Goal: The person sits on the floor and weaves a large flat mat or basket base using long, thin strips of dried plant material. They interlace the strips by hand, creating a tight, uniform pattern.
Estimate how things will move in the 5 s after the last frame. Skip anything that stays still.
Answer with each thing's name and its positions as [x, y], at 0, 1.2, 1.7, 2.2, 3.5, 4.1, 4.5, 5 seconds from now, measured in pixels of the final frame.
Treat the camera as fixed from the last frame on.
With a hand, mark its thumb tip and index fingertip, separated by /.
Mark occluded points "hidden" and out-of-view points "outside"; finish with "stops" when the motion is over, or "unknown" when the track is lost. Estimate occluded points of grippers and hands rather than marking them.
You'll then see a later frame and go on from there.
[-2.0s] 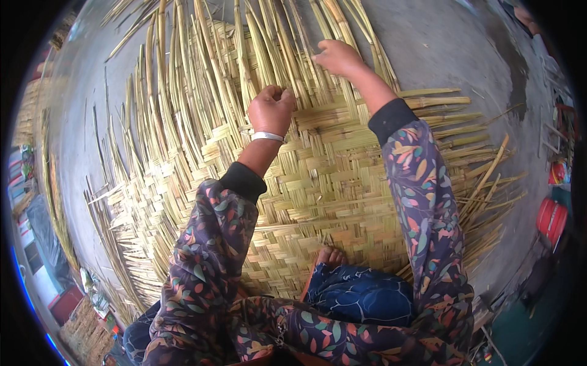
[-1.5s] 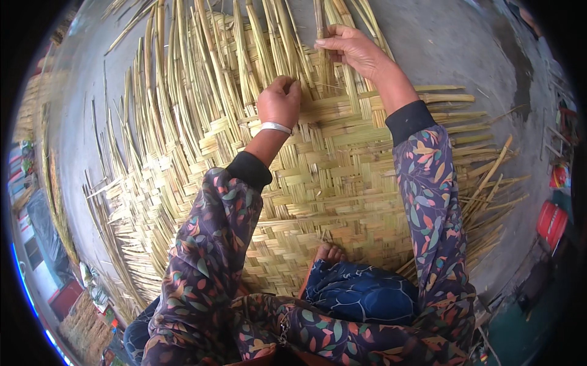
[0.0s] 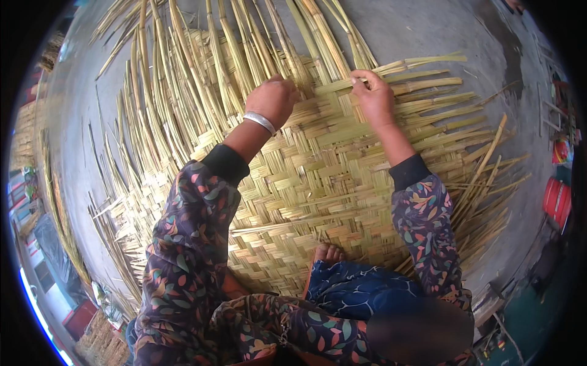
pale green reed strip: [367, 77] [381, 81] [381, 78] [382, 78] [386, 65] [386, 77] [378, 75] [378, 75]
left hand: [294, 94]/[297, 93] [331, 74]/[327, 80] [330, 74]/[327, 81] [333, 75]/[329, 81] [338, 78]/[336, 77] [340, 60]/[340, 60] [340, 61]/[339, 64] [338, 62]/[331, 64]
right hand: [354, 78]/[353, 73] [336, 53]/[343, 45] [336, 59]/[338, 49] [335, 67]/[339, 55] [372, 62]/[372, 60] [383, 71]/[384, 72] [338, 38]/[345, 25] [332, 44]/[342, 44]

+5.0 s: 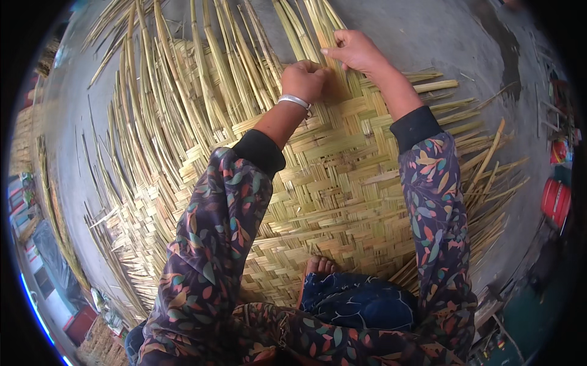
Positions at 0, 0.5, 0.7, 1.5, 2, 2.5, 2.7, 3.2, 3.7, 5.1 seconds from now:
pale green reed strip: [365, 84] [365, 84] [365, 84] [389, 74] [381, 82] [381, 82] [383, 87] [377, 89] [377, 89] hidden
thin flattened reed strip: hidden hidden hidden hidden hidden hidden hidden [421, 197] [417, 203] [332, 201]
left hand: [327, 71]/[320, 72] [337, 123]/[326, 97] [341, 127]/[328, 99] [341, 129]/[329, 99] [337, 128]/[328, 103] [339, 127]/[328, 100] [341, 126]/[330, 100] [377, 196]/[378, 190] [358, 210]/[356, 202] [303, 226]/[309, 227]
right hand: [320, 52]/[331, 51] [329, 49]/[332, 51] [328, 53]/[336, 51] [366, 73]/[376, 69] [367, 79]/[381, 79] [363, 81]/[374, 75] [364, 81]/[374, 78] [429, 136]/[432, 136] [385, 200]/[378, 203] [329, 212]/[324, 210]

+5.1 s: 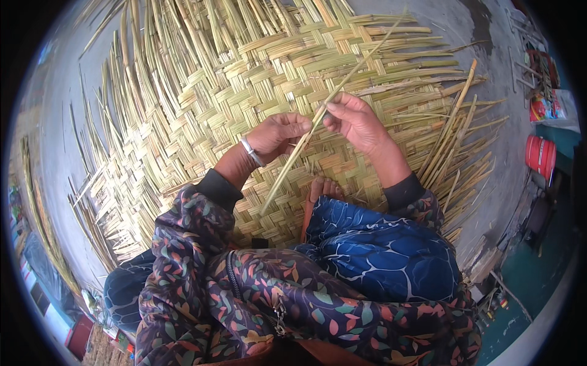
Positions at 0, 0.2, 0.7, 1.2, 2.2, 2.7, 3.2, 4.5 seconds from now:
thin flattened reed strip: [334, 95] [324, 105] [328, 92] [334, 92] [342, 79] [338, 86] [347, 76] [326, 22]
left hand: [307, 122]/[313, 128] [309, 122]/[315, 128] [314, 123]/[310, 126] [313, 126]/[310, 127] [311, 141]/[305, 145] [315, 145]/[310, 147] [314, 146]/[314, 146] [295, 148]/[294, 150]
right hand: [332, 105]/[327, 106] [328, 111]/[319, 109] [330, 111]/[320, 108] [326, 111]/[323, 112] [335, 84]/[337, 87] [323, 97]/[326, 101] [330, 91]/[331, 93] outside

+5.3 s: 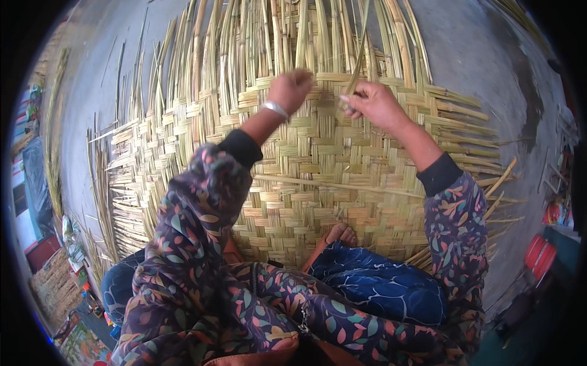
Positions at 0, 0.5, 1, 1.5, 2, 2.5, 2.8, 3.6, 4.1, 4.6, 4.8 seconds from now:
thin flattened reed strip: [360, 55] [355, 41] [368, 48] [375, 52] [323, 52] [328, 53] [329, 54] [330, 56] hidden hidden hidden
long thick reed stalk: [339, 187] [339, 187] [339, 187] [339, 187] [339, 187] [339, 187] [339, 187] [339, 187] [330, 215] [261, 213] [277, 190]
left hand: [314, 84]/[311, 77] [322, 51]/[306, 53] [314, 52]/[304, 49] [320, 54]/[311, 51] [321, 53]/[313, 52] [318, 51]/[317, 52] [318, 52]/[315, 53] [332, 88]/[313, 64] [272, 117]/[269, 91] [237, 181]/[235, 179] [246, 182]/[248, 180]
right hand: [341, 98]/[342, 100] [332, 72]/[329, 69] [340, 73]/[336, 72] [341, 79]/[336, 76] [327, 81]/[327, 77] [335, 78]/[336, 73] [332, 84]/[338, 78] [346, 84]/[349, 79] [343, 206]/[343, 197] [346, 203]/[352, 197] [360, 182]/[366, 176]

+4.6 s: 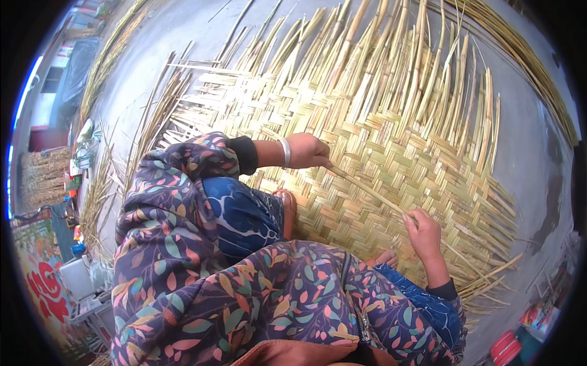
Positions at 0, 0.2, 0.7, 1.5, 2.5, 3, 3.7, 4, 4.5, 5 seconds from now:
long thick reed stalk: [385, 201] [402, 191] [463, 177] [497, 205] [476, 205] [474, 207] [474, 208] [470, 209] [469, 210] [472, 247]
left hand: [325, 165]/[320, 161] [330, 169]/[330, 167] [373, 186]/[370, 186] [438, 201]/[435, 194] [425, 206]/[425, 205] [430, 206]/[422, 207] [425, 208]/[421, 213] [428, 200]/[423, 207] [418, 196]/[411, 202] [418, 194]/[415, 198]
right hand: [406, 217]/[411, 214] [422, 205]/[427, 203] [401, 200]/[398, 190] [456, 193]/[448, 191] [445, 198]/[440, 198] [443, 199]/[440, 198] [456, 195]/[452, 196] [452, 194]/[448, 193] [432, 198]/[430, 193] [431, 201]/[431, 197]

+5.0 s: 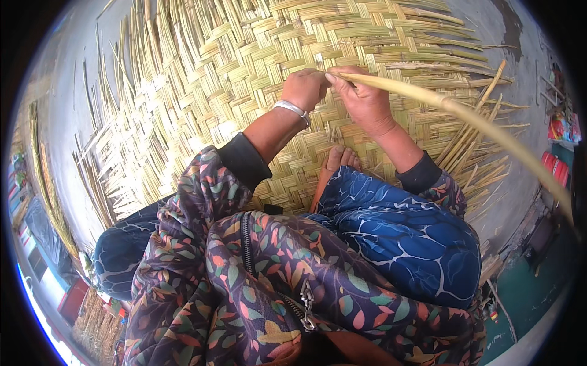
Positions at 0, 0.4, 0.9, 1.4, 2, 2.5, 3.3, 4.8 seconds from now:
long thick reed stalk: [431, 99] [441, 49] [443, 87] [442, 52] [449, 72] [458, 64] [378, 37] [265, 25]
left hand: [323, 81]/[326, 88] [329, 65]/[332, 77] [330, 59]/[331, 68] [336, 56]/[342, 64] [335, 55]/[341, 62] [340, 53]/[334, 56] [342, 110]/[338, 74] [280, 28]/[275, 26]
right hand: [330, 78]/[331, 73] [345, 60]/[348, 61] [347, 60]/[345, 58] [376, 45]/[364, 58] [363, 53]/[354, 55] [366, 46]/[357, 57] [349, 75]/[346, 72] [341, 106]/[346, 116]

